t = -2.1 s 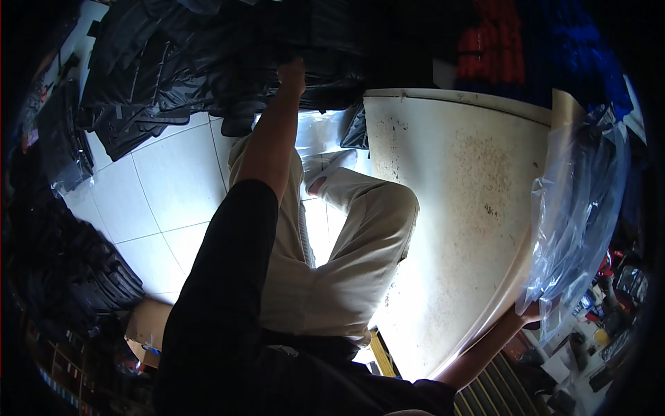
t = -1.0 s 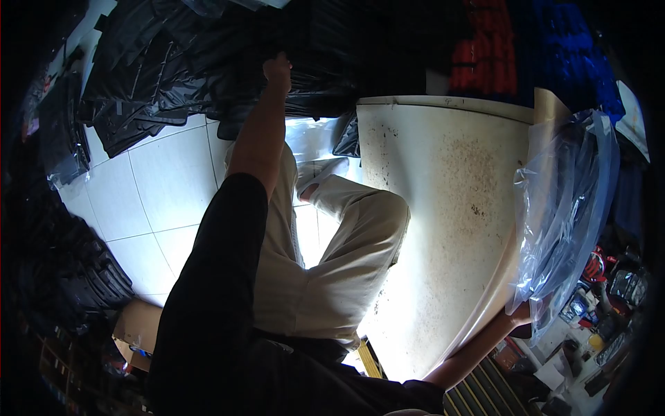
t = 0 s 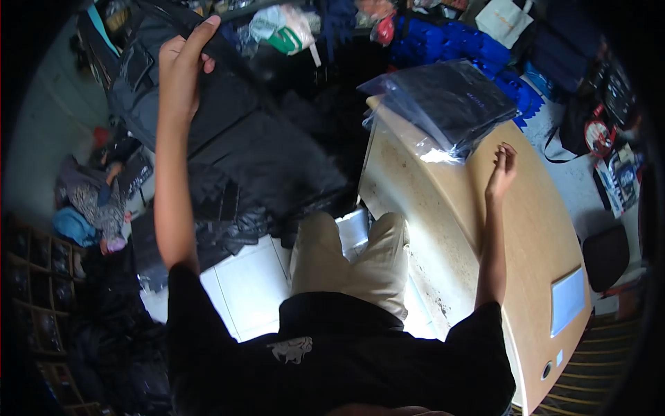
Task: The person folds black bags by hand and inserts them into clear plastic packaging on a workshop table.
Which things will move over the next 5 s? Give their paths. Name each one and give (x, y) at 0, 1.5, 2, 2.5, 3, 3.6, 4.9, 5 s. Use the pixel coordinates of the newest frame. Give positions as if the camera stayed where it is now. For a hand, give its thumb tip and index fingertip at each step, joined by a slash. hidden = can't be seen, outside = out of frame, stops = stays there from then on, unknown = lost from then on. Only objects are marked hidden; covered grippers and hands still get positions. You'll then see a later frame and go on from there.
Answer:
black fabric bag: (234, 125) hidden (631, 216) (519, 250) (511, 245) (519, 254) (519, 242) (520, 241)

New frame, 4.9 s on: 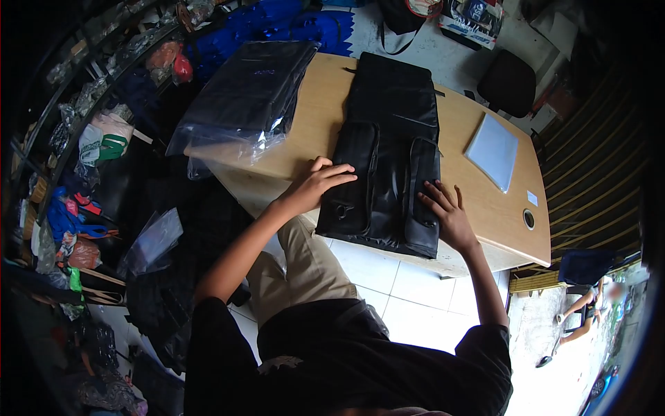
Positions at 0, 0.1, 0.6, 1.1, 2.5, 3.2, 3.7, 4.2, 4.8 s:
black fabric bag: (388, 154) (387, 153) (385, 160) (390, 125) (390, 160) (348, 360) (335, 314) (317, 326) (343, 301)
left hand: (326, 188)/(355, 179) (329, 187)/(355, 179) (332, 200)/(333, 185) (364, 97)/(359, 96) (334, 129)/(322, 111) (248, 310)/(264, 315) (238, 311)/(269, 278) (268, 294)/(290, 285) (317, 319)/(336, 246)
right hand: (434, 224)/(419, 199) (431, 220)/(421, 197) (439, 218)/(439, 205) (424, 122)/(434, 120) (443, 168)/(447, 160) (433, 346)/(421, 344) (442, 320)/(441, 307) (393, 290)/(347, 286) (317, 267)/(319, 204)

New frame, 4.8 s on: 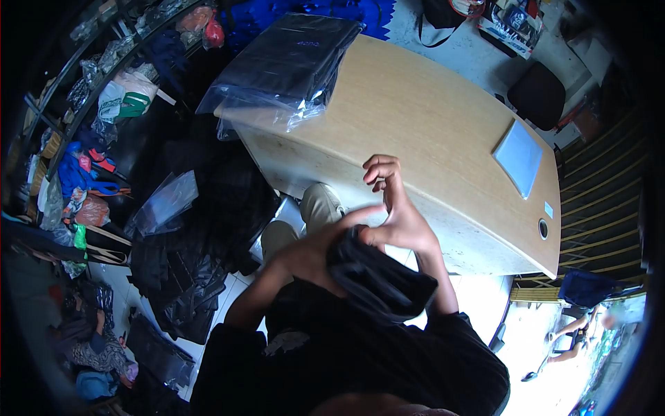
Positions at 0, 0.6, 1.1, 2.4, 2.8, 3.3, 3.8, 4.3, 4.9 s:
black fabric bag: (379, 276) (337, 282) (324, 348) (562, 214) (556, 207) (559, 214) (563, 225) (566, 224) (567, 229)
clear plastic bag: hidden hidden hidden hidden hidden (526, 151) (534, 153) (538, 154) (566, 143)
stack of clear plastic bags: (517, 157) (517, 157) (517, 157) (517, 157) (518, 156) (516, 156) (514, 157) (518, 156) (545, 159)
left hand: (352, 291)/(380, 219) (306, 308)/(305, 249) (327, 284)/(348, 274) (519, 163)/(508, 154) (503, 148)/(496, 144) (526, 184)/(519, 153) (534, 183)/(539, 180) (572, 150)/(579, 145) (594, 123)/(603, 121)
right hand: (356, 238)/(367, 176) (347, 307)/(356, 231) (349, 360)/(338, 331) (571, 220)/(567, 214) (566, 211)/(565, 214) (569, 224)/(567, 218) (571, 237)/(570, 228) (572, 239)/(571, 228) (571, 245)/(571, 234)

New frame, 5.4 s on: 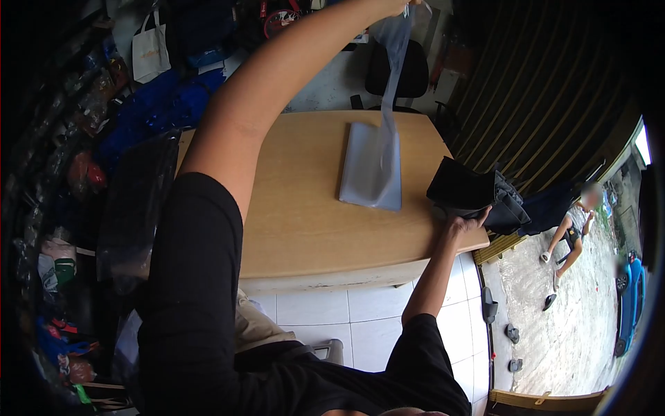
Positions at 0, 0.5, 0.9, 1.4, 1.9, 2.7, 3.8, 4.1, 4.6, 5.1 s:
black fabric bag: (472, 191) (471, 192) (469, 188) (421, 267) (404, 329) (370, 313) (276, 356) (273, 347) (220, 306) (211, 297)
clear plastic bag: (370, 79) (323, 46) (250, 156) (247, 185) (235, 213) (231, 226) (223, 209) (230, 209) (235, 202) (234, 198)

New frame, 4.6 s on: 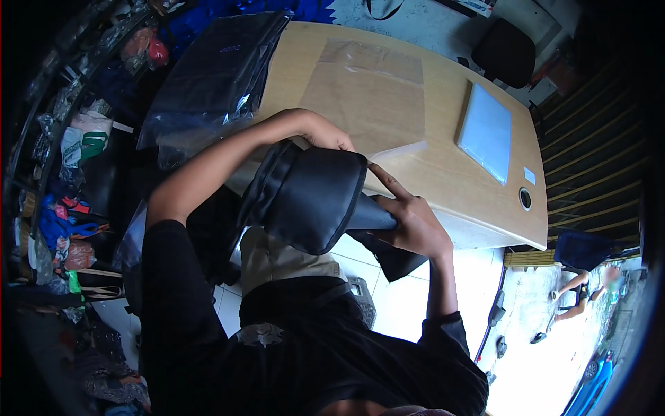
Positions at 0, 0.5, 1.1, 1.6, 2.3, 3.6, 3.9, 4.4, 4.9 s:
black fabric bag: (317, 203) (306, 190) (299, 184) (298, 178) (301, 172) (349, 159) (361, 191) (365, 211) (348, 214)
clear plastic bag: (369, 96) (369, 91) (371, 86) (373, 91) (367, 70) (324, 46) (321, 60) (312, 82) (300, 85)
left hand: (350, 170)/(339, 170) (339, 158)/(334, 162) (346, 149)/(329, 154) (342, 129)/(323, 135) (323, 120)/(320, 122) (303, 57)/(293, 57) (315, 66)/(304, 68) (301, 55)/(280, 63) (281, 76)/(264, 86)
right hand: (378, 231)/(369, 208) (370, 209)/(353, 185) (367, 205)/(348, 181) (361, 207)/(346, 179) (378, 204)/(362, 175) (353, 191)/(362, 170) (379, 208)/(370, 188) (371, 223)/(354, 220) (345, 219)/(342, 225)

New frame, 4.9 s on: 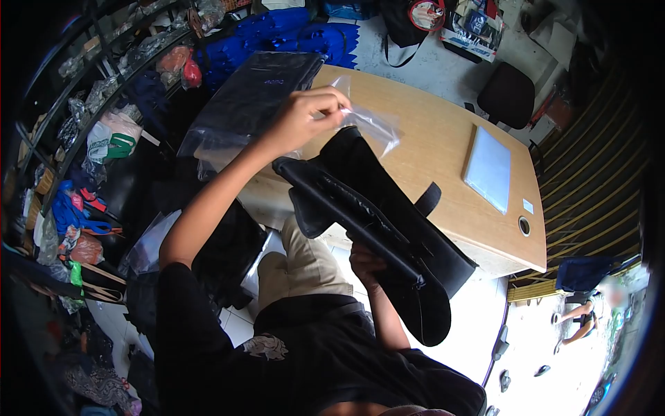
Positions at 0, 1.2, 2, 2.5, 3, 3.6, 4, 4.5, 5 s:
black fabric bag: (376, 229) (411, 202) (393, 199) (395, 201) (373, 187) (392, 194) (417, 205) (424, 200) (435, 177)
clear plastic bag: (353, 120) (421, 91) (380, 83) (380, 98) (364, 80) (334, 87) (458, 119) (429, 103) (419, 86)
left hand: (339, 110)/(326, 116) (322, 99)/(326, 94) (351, 151)/(351, 155) (345, 184)/(347, 185) (343, 188)/(343, 188) (366, 163)/(372, 154) (423, 187)/(425, 181) (397, 147)/(391, 153) (390, 148)/(383, 150)
right hand: (373, 234)/(371, 237) (400, 204)/(387, 203) (380, 192)/(365, 192) (379, 194)/(361, 193) (371, 188)/(355, 184) (403, 189)/(418, 179) (459, 208)/(435, 204) (427, 205)/(442, 177) (443, 174)/(448, 148)

